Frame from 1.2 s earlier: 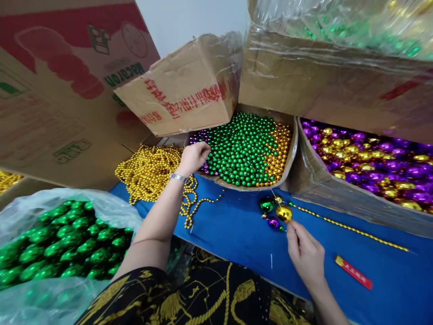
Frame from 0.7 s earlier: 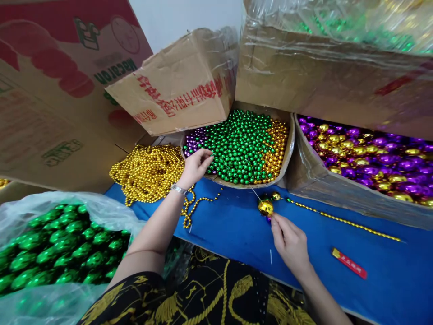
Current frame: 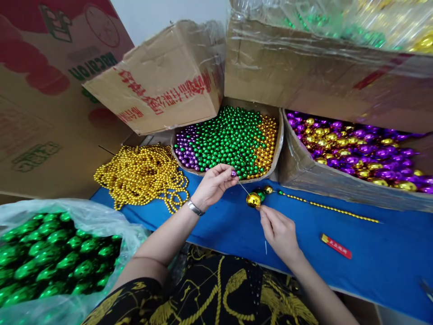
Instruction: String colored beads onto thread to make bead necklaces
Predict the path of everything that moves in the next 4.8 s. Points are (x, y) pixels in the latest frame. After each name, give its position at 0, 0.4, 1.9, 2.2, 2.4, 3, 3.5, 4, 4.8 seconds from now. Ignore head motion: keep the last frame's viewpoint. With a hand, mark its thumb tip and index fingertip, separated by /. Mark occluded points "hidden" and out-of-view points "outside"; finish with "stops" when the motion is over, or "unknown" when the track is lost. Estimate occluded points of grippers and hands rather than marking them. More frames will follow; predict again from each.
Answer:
partly strung bead necklace: (269, 190) (268, 191) (283, 194) (279, 192) stops
long beading needle: (244, 188) (244, 189) hidden hidden hidden (290, 208) (237, 224) (239, 218) (248, 226)
large gold bead: (253, 200) (253, 201) hidden (238, 210) stops
small purple bead: (234, 173) (234, 177) hidden (240, 219) stops
large green bead: hidden hidden hidden hidden hidden hidden (209, 199) (209, 201) (228, 222)
left hand: (233, 170)/(232, 171) (234, 173)/(232, 173) (242, 213)/(249, 205) (156, 227)/(154, 228) (92, 250)/(87, 252) (104, 233)/(90, 237) (201, 194)/(211, 189) (202, 191)/(216, 190) (230, 235)/(236, 207)

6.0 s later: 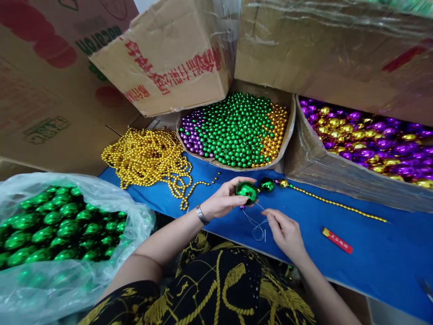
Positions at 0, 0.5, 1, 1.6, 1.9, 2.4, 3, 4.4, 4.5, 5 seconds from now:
long beading needle: (260, 207) (258, 199) (259, 194) (260, 191) (260, 190) (260, 201) (260, 204) (260, 186) stops
large green bead: (246, 193) (234, 177) (232, 178) (242, 192) (231, 172) (233, 176) (245, 192) (272, 201) stops
left hand: (249, 201)/(255, 183) (243, 188)/(241, 166) (241, 189)/(239, 166) (242, 196)/(249, 179) (235, 178)/(234, 162) (230, 172)/(236, 166) (244, 202)/(246, 178) (271, 155)/(272, 155) (272, 154)/(272, 155) (253, 151)/(255, 152)
right hand: (269, 216)/(262, 215) (273, 215)/(266, 212) (278, 213)/(272, 207) (279, 201)/(272, 197) (284, 209)/(279, 204) (274, 216)/(266, 211) (268, 215)/(261, 213) (281, 215)/(276, 217) stops

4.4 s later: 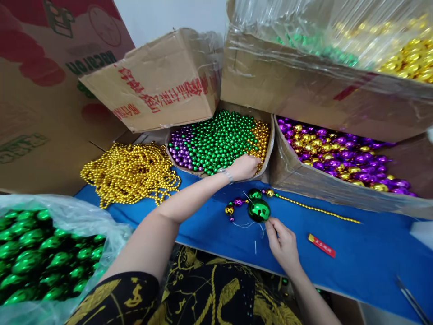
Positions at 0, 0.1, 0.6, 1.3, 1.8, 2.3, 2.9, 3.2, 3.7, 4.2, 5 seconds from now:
long beading needle: (247, 196) (249, 197) (249, 194) (246, 196) hidden hidden (274, 203) (275, 204) (278, 200) (259, 200) (282, 207)
large green bead: (259, 210) (261, 211) (261, 209) (255, 207) (258, 217) (259, 225) (271, 226) (271, 225) (270, 227) stops
small gold bead: hidden hidden (238, 162) (239, 184) (252, 204) hidden hidden hidden hidden hidden hidden
left hand: (255, 167)/(257, 167) (257, 165)/(258, 166) (239, 163)/(241, 164) (239, 184)/(236, 180) (253, 207)/(248, 198) (271, 206)/(270, 208) (255, 147)/(256, 151) (257, 146)/(260, 149) (258, 166)/(256, 164) outside (256, 147)/(257, 148)
right hand: (268, 224)/(263, 225) (269, 224)/(264, 225) (270, 223)/(265, 223) (266, 224)/(261, 223) (266, 229)/(263, 229) (266, 221)/(262, 217) (277, 218)/(270, 215) (278, 217)/(272, 214) (280, 219)/(273, 214) (268, 221)/(263, 215) (280, 223)/(271, 220)

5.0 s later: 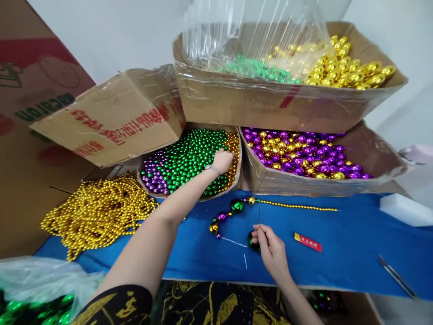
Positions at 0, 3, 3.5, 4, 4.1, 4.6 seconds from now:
long beading needle: (260, 214) hidden (335, 205) (325, 201) (320, 200) (286, 195)
large green bead: (254, 240) (192, 222) hidden hidden hidden hidden
left hand: (230, 159)/(231, 159) (196, 243)/(204, 229) (226, 191)/(232, 184) (301, 165)/(304, 158) (302, 166)/(304, 161) (269, 166)/(274, 160)

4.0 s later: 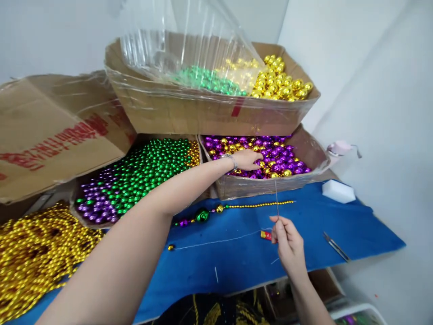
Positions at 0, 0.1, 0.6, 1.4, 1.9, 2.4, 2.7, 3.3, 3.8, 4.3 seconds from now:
long beading needle: (277, 199) (273, 198) (244, 199) (217, 216) (217, 215) (220, 220) (220, 220) (209, 207) (214, 206) (210, 204)
large purple bead: hidden hidden (222, 178) (186, 188) (192, 195) (201, 208) (200, 208) (221, 220) stops
left hand: (258, 168)/(260, 161) (259, 169)/(261, 163) (220, 175)/(227, 168) (184, 185)/(190, 180) (191, 195)/(190, 189) (205, 217)/(200, 199) (204, 217)/(199, 199) (193, 207)/(193, 189) (194, 185)/(195, 183) (193, 187)/(197, 184)
right hand: (277, 224)/(270, 219) (276, 223)/(269, 218) (257, 224)/(251, 218) (234, 240)/(227, 233) (232, 238)/(225, 232) (230, 234)/(224, 231) (231, 234)/(224, 230) (229, 231)/(224, 229) stops

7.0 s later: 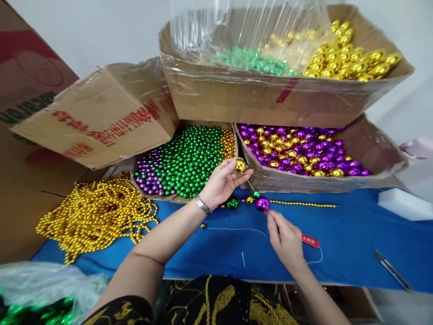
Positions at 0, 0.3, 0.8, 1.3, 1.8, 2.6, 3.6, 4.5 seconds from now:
long beading needle: (250, 185) (244, 187) hidden hidden hidden hidden hidden (217, 216)
large purple bead: (262, 204) (256, 206) (251, 206) (247, 209) (237, 215) (236, 218) (235, 219) hidden
small green bead: (256, 194) (250, 196) (245, 198) (240, 200) (233, 208) (231, 210) (228, 211) hidden
large gold bead: (239, 166) (234, 172) (234, 190) (225, 192) (218, 201) (224, 201) (219, 203) (226, 224)
left hand: (239, 160)/(241, 161) (232, 168)/(235, 167) (233, 191)/(238, 181) (226, 194)/(231, 184) (219, 207)/(225, 183) (161, 175)/(163, 170) (198, 185)/(202, 183) (187, 224)/(190, 220)
right hand: (269, 218)/(265, 213) (264, 220)/(260, 215) (259, 221)/(253, 212) (255, 220)/(251, 216) (239, 221)/(241, 207) (240, 223)/(241, 211) (241, 227)/(241, 214) (230, 228)/(222, 224)

